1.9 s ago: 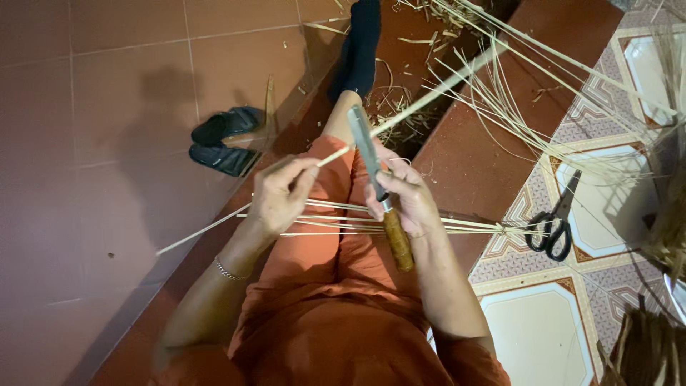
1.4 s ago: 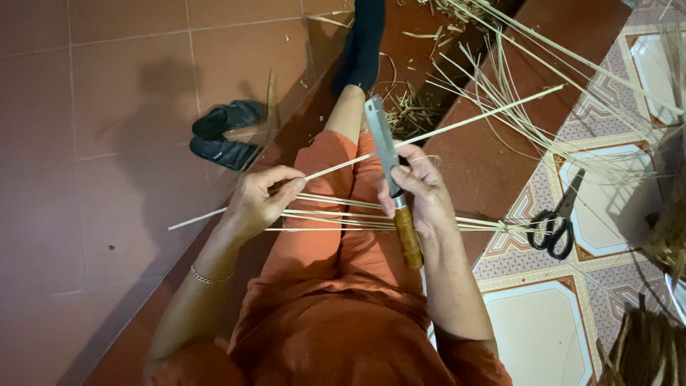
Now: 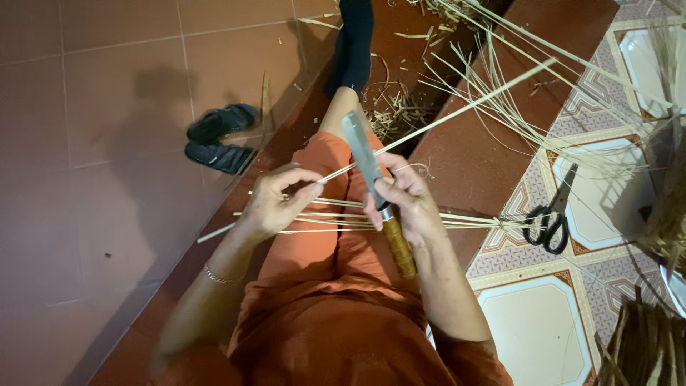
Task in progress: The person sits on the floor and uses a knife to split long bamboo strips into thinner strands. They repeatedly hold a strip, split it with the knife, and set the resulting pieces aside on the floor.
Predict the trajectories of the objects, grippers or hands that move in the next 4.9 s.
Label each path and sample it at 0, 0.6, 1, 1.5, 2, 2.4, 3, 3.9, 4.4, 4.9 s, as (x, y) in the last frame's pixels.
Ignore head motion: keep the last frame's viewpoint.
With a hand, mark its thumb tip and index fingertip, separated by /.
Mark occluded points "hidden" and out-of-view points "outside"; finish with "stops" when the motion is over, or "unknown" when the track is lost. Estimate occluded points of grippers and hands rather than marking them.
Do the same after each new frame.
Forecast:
cleaver knife with wooden handle: (381, 198) (368, 208) (381, 203) (372, 207) (441, 188) (462, 183) (411, 208) (540, 216) (536, 267) (533, 273)
thin bamboo strip: (373, 155) (381, 153) (369, 165) (355, 180) (314, 180) (304, 186) (325, 174) (433, 153) (460, 135) (473, 134)
left hand: (318, 187)/(321, 183) (324, 179)/(326, 177) (320, 186)/(321, 184) (320, 194)/(323, 191) (277, 188)/(281, 187) (273, 192)/(275, 190) (317, 178)/(320, 173) (412, 151)/(416, 149) (447, 133)/(451, 132) (425, 206)/(410, 204)
right hand: (378, 181)/(370, 160) (369, 194)/(359, 170) (379, 187)/(370, 154) (374, 194)/(357, 167) (447, 175)/(437, 147) (471, 168)/(459, 147) (411, 196)/(402, 167) (561, 201)/(562, 185) (548, 255)/(539, 244) (546, 263)/(539, 246)

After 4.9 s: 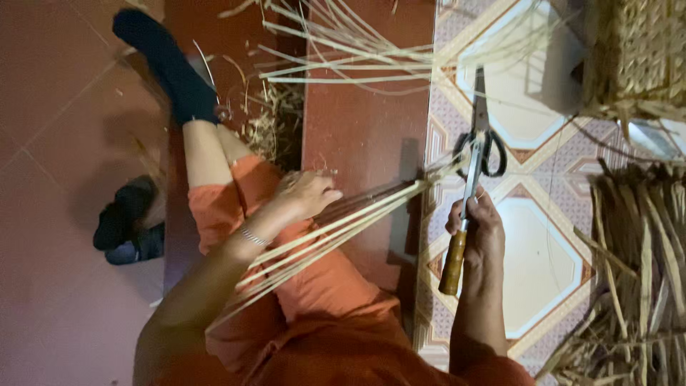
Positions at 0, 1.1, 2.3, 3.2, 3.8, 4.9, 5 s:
cleaver knife with wooden handle: (466, 212) (394, 245) (312, 222) (255, 283) (237, 311) (235, 328) (239, 308)
long bamboo strip: hidden (253, 249) (295, 187) (262, 188) (240, 201) (244, 197) (235, 215)
left hand: (337, 193)/(326, 194) (266, 246)/(270, 244) (176, 318)/(185, 307) (216, 309)/(225, 302) (217, 316)/(224, 310) (215, 324)/(223, 317) (206, 336)/(213, 329)
right hand: (473, 198)/(465, 177) (393, 224)/(389, 221) (303, 204)/(292, 192) (248, 272)/(235, 260) (233, 307)/(222, 299) (230, 321)/(218, 311) (234, 303)/(223, 294)

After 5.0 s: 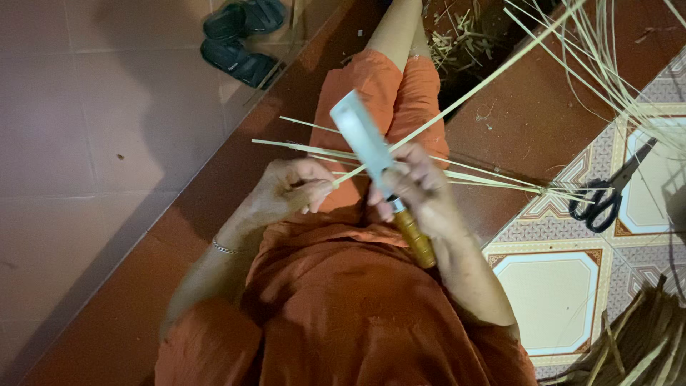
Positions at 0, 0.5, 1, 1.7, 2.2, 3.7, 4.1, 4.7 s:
cleaver knife with wooden handle: (385, 182) (383, 183) (423, 160) (417, 165) (386, 180) (438, 165) (482, 171) (436, 197)
long bamboo strip: (461, 101) (463, 102) (478, 111) (478, 114) (411, 143) (303, 181) (290, 164) (257, 162)
left hand: (327, 185)/(333, 184) (316, 187)/(323, 189) (276, 188)/(279, 189) (301, 169)/(301, 167) (321, 177)/(324, 167) (323, 172)/(329, 171) (315, 153)/(322, 151) (351, 148)/(357, 138)
right hand: (385, 174)/(380, 160) (382, 174)/(376, 162) (429, 148)/(430, 135) (422, 152)/(424, 138) (387, 171)/(385, 158) (443, 151)/(442, 132) (495, 154)/(491, 118) (445, 178)/(454, 124)

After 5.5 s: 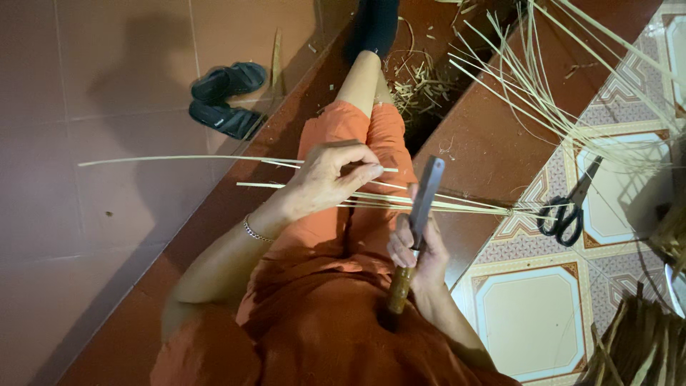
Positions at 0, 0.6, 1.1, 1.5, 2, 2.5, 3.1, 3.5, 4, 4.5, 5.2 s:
cleaver knife with wooden handle: (416, 236) (422, 230) (425, 225) (425, 228) (427, 229) (427, 230) (426, 231) (425, 228) (419, 224) (430, 225) (422, 223)
long bamboo strip: (238, 158) (273, 159) (272, 149) (279, 150) (271, 147) (264, 154) (275, 157) (260, 154) (271, 154) (258, 156) (253, 147)
left hand: (379, 170)/(373, 168) (388, 174)/(385, 170) (400, 194)/(398, 189) (401, 198)/(397, 193) (405, 201)/(399, 197) (406, 201)/(397, 199) (404, 204)/(396, 202) (405, 202)/(396, 200) (400, 201)/(391, 199) stops
right hand: (435, 223)/(416, 191) (452, 221)/(406, 228) (448, 216)/(408, 186) (450, 223)/(407, 194) (452, 228)/(407, 221) (450, 230)/(408, 202) (449, 229)/(408, 215) (448, 225)/(409, 210) (441, 226)/(409, 204) (454, 224)/(412, 207) (446, 216)/(408, 200)

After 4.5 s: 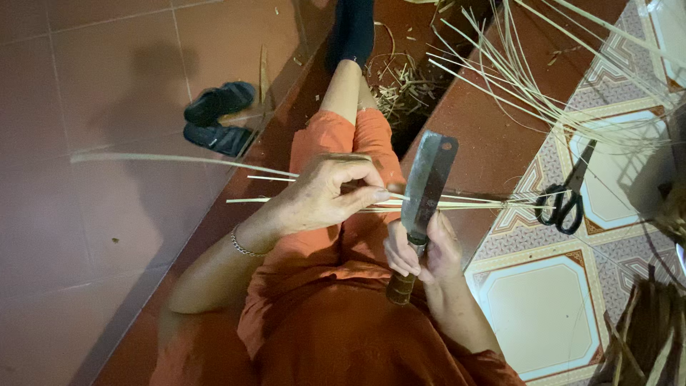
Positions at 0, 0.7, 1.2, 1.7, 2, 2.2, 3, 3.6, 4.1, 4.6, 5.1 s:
cleaver knife with wooden handle: (419, 220) (412, 218) (407, 210) (425, 211) (430, 212) (426, 213) (457, 196) (471, 186) (390, 191) (415, 185) (421, 267)
long bamboo strip: (242, 165) (237, 157) (249, 174) (313, 184) (320, 181) (321, 182) (339, 175) (317, 151) (354, 161) (307, 156) (311, 246)
left hand: (384, 193)/(380, 192) (387, 197)/(381, 196) (389, 191)/(385, 190) (418, 203)/(389, 195) (424, 193)/(393, 192) (418, 192)/(398, 190) (334, 177)/(332, 185) (259, 157)/(263, 161) (334, 153)/(339, 167) (370, 162)/(367, 157) (345, 243)/(342, 233)
right hand: (443, 216)/(400, 203) (435, 209)/(395, 196) (429, 201)/(396, 193) (443, 197)/(418, 197) (449, 197)/(422, 201) (445, 198)/(422, 202) (477, 172)/(457, 174) (499, 165)/(471, 162) (402, 167)/(382, 170) (439, 171)/(399, 161) (446, 268)/(389, 290)

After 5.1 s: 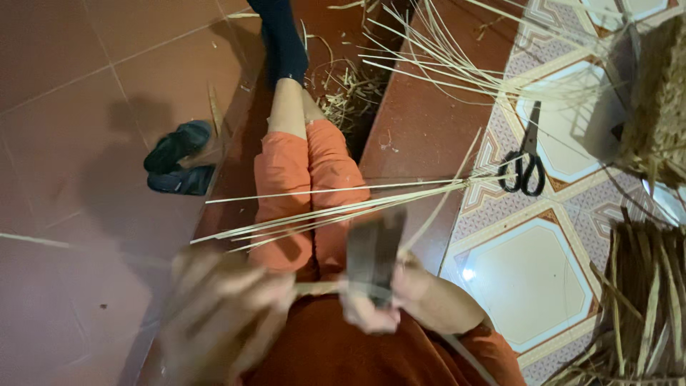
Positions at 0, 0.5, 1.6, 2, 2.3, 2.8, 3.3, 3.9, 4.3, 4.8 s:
cleaver knife with wooden handle: (374, 273) hidden (413, 186) (424, 160) (447, 175) (367, 196) (383, 166) (397, 145) (409, 132) (414, 132)
long bamboo strip: (257, 284) hidden (318, 224) (308, 193) (305, 183) (325, 181) (336, 156) (331, 142) (339, 137) (343, 132)
left hand: (292, 271)/(284, 264) (263, 322)/(255, 311) (311, 226)/(310, 222) (295, 195)/(294, 195) (296, 184)/(295, 182) (312, 181)/(311, 178) (312, 155)/(311, 154) (304, 146)/(306, 155) (316, 147)/(318, 147) (321, 143)/(326, 142)
right hand: (398, 267)/(349, 304) (382, 345)/outside (437, 160)/(391, 168) (446, 134)/(408, 137) (471, 164)/(426, 150) (385, 176)/(353, 185) (400, 136)/(359, 137) (407, 115)/(376, 114) (418, 104)/(393, 110) (425, 105)/(402, 109)

